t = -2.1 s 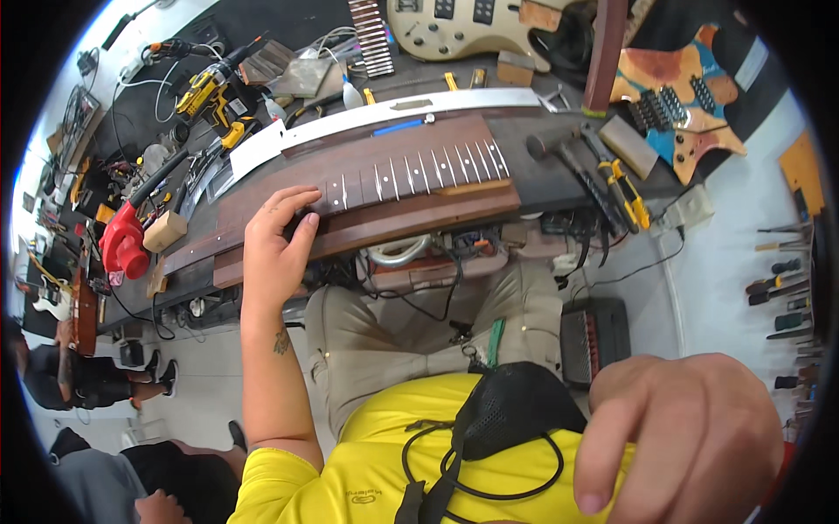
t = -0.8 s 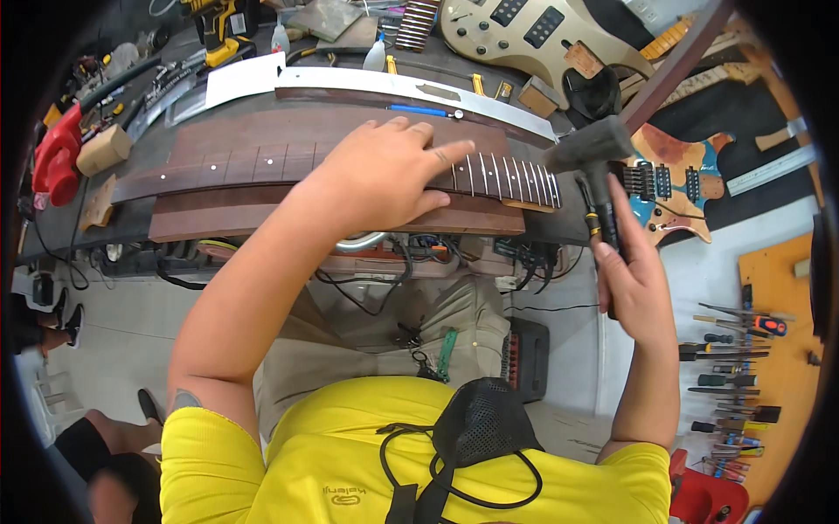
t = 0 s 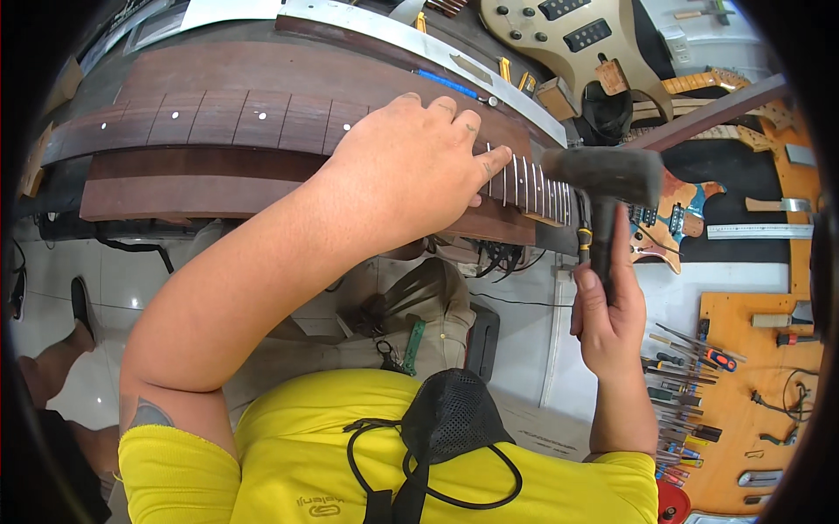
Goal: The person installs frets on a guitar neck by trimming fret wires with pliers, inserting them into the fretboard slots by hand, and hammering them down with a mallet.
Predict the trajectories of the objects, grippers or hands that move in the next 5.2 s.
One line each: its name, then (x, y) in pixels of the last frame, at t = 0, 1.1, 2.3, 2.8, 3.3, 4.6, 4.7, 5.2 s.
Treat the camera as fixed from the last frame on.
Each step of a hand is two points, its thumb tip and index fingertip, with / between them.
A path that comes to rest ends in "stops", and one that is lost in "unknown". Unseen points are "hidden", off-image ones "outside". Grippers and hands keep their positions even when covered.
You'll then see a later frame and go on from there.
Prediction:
black rubber mallet: (602, 210) (584, 183) (564, 172) (567, 177) (603, 181) (573, 214) (565, 218) (581, 218)
left hand: (467, 185)/(497, 144) (448, 187)/(496, 182) (461, 192)/(497, 189) (458, 192)/(500, 190) (454, 192)/(500, 191) (466, 187)/(499, 149) stops
right hand: (576, 275)/(598, 211) (591, 246)/(605, 180) (581, 237)/(588, 168) (576, 242)/(584, 173) (583, 257)/(598, 186) (568, 282)/(583, 216) (568, 286)/(581, 221) (566, 282)/(587, 214)

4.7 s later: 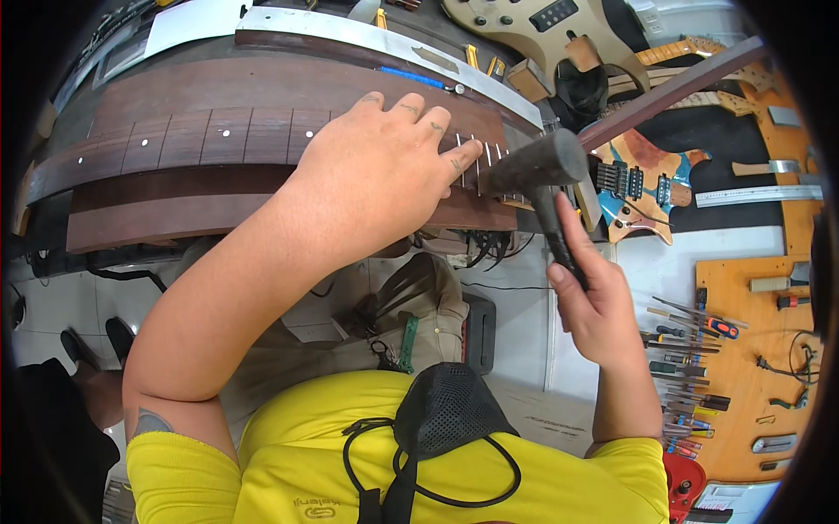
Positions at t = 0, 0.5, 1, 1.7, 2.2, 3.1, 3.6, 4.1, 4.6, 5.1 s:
black rubber mallet: (543, 199) (560, 197) (561, 179) (564, 211) stops
yellow and black pliers: (568, 217) (568, 217) (568, 217) (568, 217) (568, 217) (559, 204) (554, 292) (495, 323) (471, 323) (470, 322)
silver fret wire: hidden hidden hidden hidden hidden (175, 273) (426, 315) (540, 358) (475, 297) (461, 297)
left hand: (439, 179)/(468, 137) (439, 178)/(471, 136) (415, 175)/(447, 124) (200, 13)/(208, 9) (124, 58)/(128, 54) (147, 263)/(157, 251) (400, 327)/(410, 313) (522, 367)/(535, 352) (487, 356)/(496, 341) (471, 352)/(484, 341)
right hand: (553, 269)/(561, 201) (551, 264)/(566, 193) (557, 211)/(570, 178) (431, 325)/(425, 315) (412, 311)/(409, 307) (564, 224)/(573, 227) (520, 345)/(525, 313) (473, 384)/(476, 373) (468, 387)/(455, 344) (470, 383)/(452, 362)

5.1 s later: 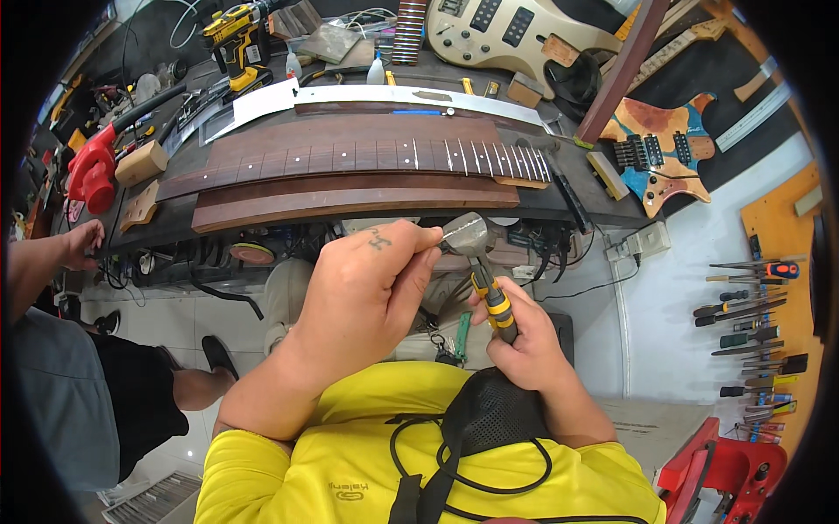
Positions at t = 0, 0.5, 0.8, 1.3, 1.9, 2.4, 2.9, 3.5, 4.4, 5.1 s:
yellow and black pliers: (485, 278) (471, 272) (471, 274) (470, 267) (469, 272) (456, 284) (450, 272) (456, 264) (448, 273) (440, 279)
silver fret wire: (447, 234) (437, 229) (437, 229) (434, 218) (425, 230) (414, 243) (400, 237) (413, 218) (399, 232) (392, 233)
left hand: (431, 247)/(436, 236) (399, 257)/(495, 210) (408, 275)/(487, 210) (398, 249)/(419, 217) (399, 257)/(415, 222) (379, 287)/(469, 225) (367, 247)/(412, 158) (375, 214)/(387, 200) (381, 246)/(387, 233) (351, 271)/(439, 225)
right hand: (497, 339)/(470, 310) (478, 346)/(467, 333) (472, 350)/(463, 336) (479, 336)/(458, 312) (487, 338)/(464, 316) (466, 349)/(446, 324) (462, 348)/(446, 336) (475, 342)/(426, 296) (473, 338)/(434, 300) (451, 348)/(433, 336)

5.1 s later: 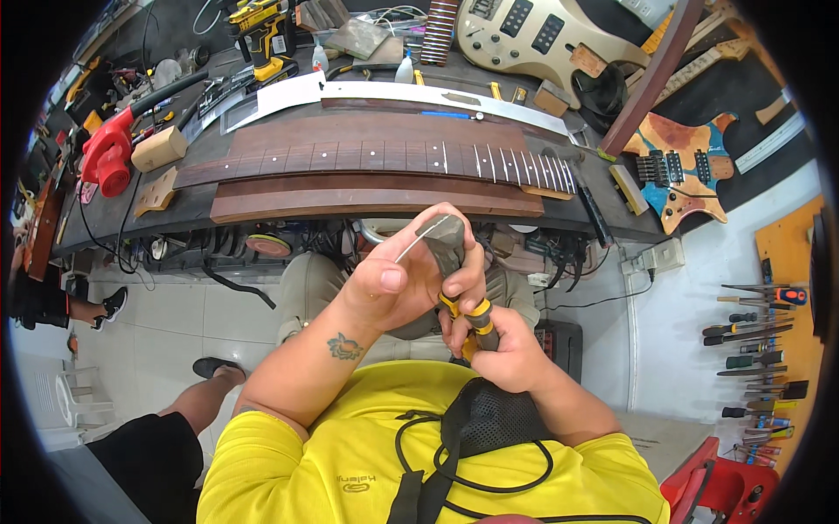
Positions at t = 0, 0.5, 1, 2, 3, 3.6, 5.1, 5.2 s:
yellow and black pliers: (461, 284) (474, 267) (471, 272) (468, 282) (450, 296) (616, 192) hidden hidden
silver fret wire: (419, 237) (420, 226) (429, 228) (430, 234) (387, 276) (424, 300) (464, 160) (461, 160)
left hand: (382, 276)/(470, 233) (362, 210)/(434, 201) (397, 250)/(419, 224) (376, 269)/(487, 247) (357, 263)/(384, 287) (411, 287)/(422, 293) (422, 257)/(453, 257) (416, 253)/(448, 253)
right hand: (469, 354)/(452, 341) (479, 339)/(460, 320) (488, 342)/(457, 309) (477, 353)/(454, 335) (486, 344)/(454, 319) (608, 206)/(622, 213) (483, 189)/(471, 143) (483, 187)/(472, 143)

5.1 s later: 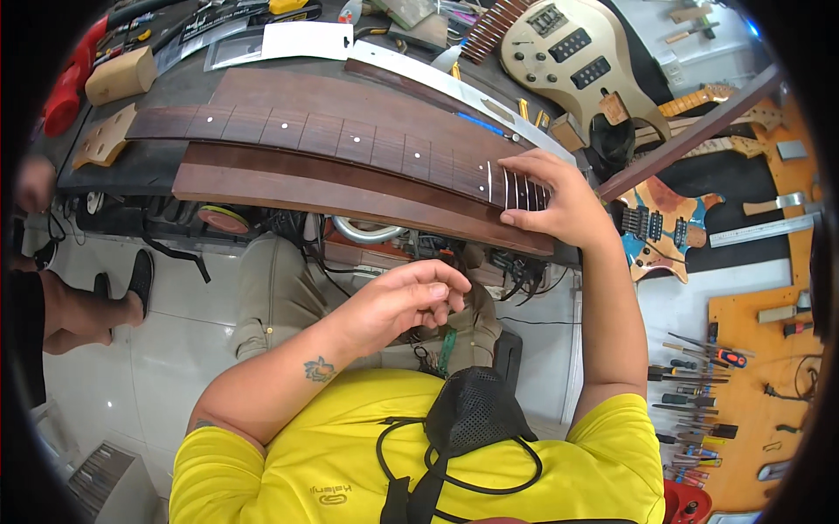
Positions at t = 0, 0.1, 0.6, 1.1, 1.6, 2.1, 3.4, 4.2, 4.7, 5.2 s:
black rubber mallet: hidden hidden hidden hidden (584, 234) (645, 211) (583, 184) (580, 198) (596, 201) (601, 213)
left hand: (440, 286)/(465, 286) (437, 282)/(464, 283) (470, 314)/(478, 299) (456, 201)/(498, 192) (452, 198)/(499, 191) (461, 201)/(500, 192) (477, 203)/(493, 193) (463, 192)/(479, 162) (462, 191)/(481, 159) (479, 200)/(494, 164)
right hand: (505, 218)/(502, 164) (505, 216)/(502, 163) (506, 217)/(503, 162) (508, 219)/(501, 161) (589, 241)/(597, 234) (625, 236)/(625, 223) (572, 250)/(580, 199) (566, 265)/(577, 212) (576, 273)/(590, 223) (579, 284)/(599, 228)

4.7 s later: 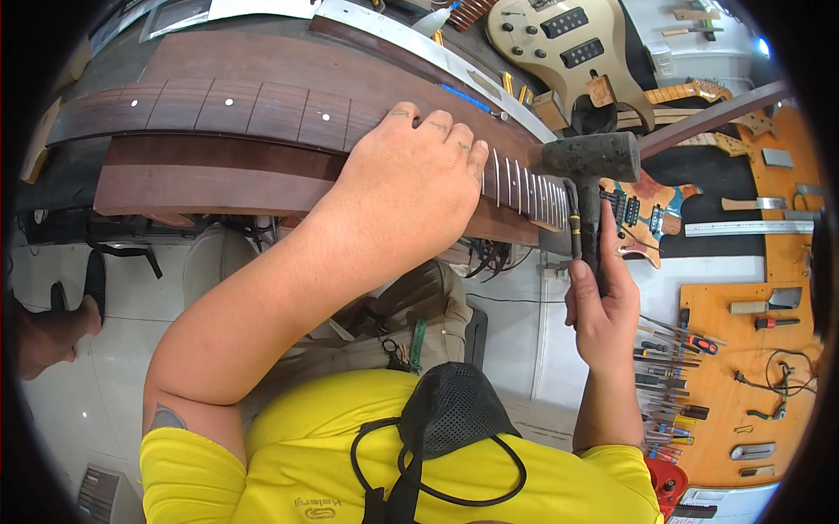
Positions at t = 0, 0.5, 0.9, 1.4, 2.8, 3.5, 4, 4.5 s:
black rubber mallet: (590, 194) (595, 208) (580, 216) (582, 206) (583, 181) (575, 172) (575, 174) (574, 210)
left hand: (449, 178)/(470, 140) (464, 187)/(483, 146) (463, 186)/(485, 146) (463, 185)/(485, 145) (446, 182)/(466, 163) (436, 178)/(468, 158) (436, 176)/(465, 157) (439, 178)/(464, 152)
right hand: (567, 272)/(583, 218) (569, 283)/(594, 225) (561, 286)/(578, 229) (565, 281)/(582, 223) (566, 256)/(578, 198) (569, 242)/(588, 177) (575, 237)/(588, 176) (563, 232)/(574, 205)

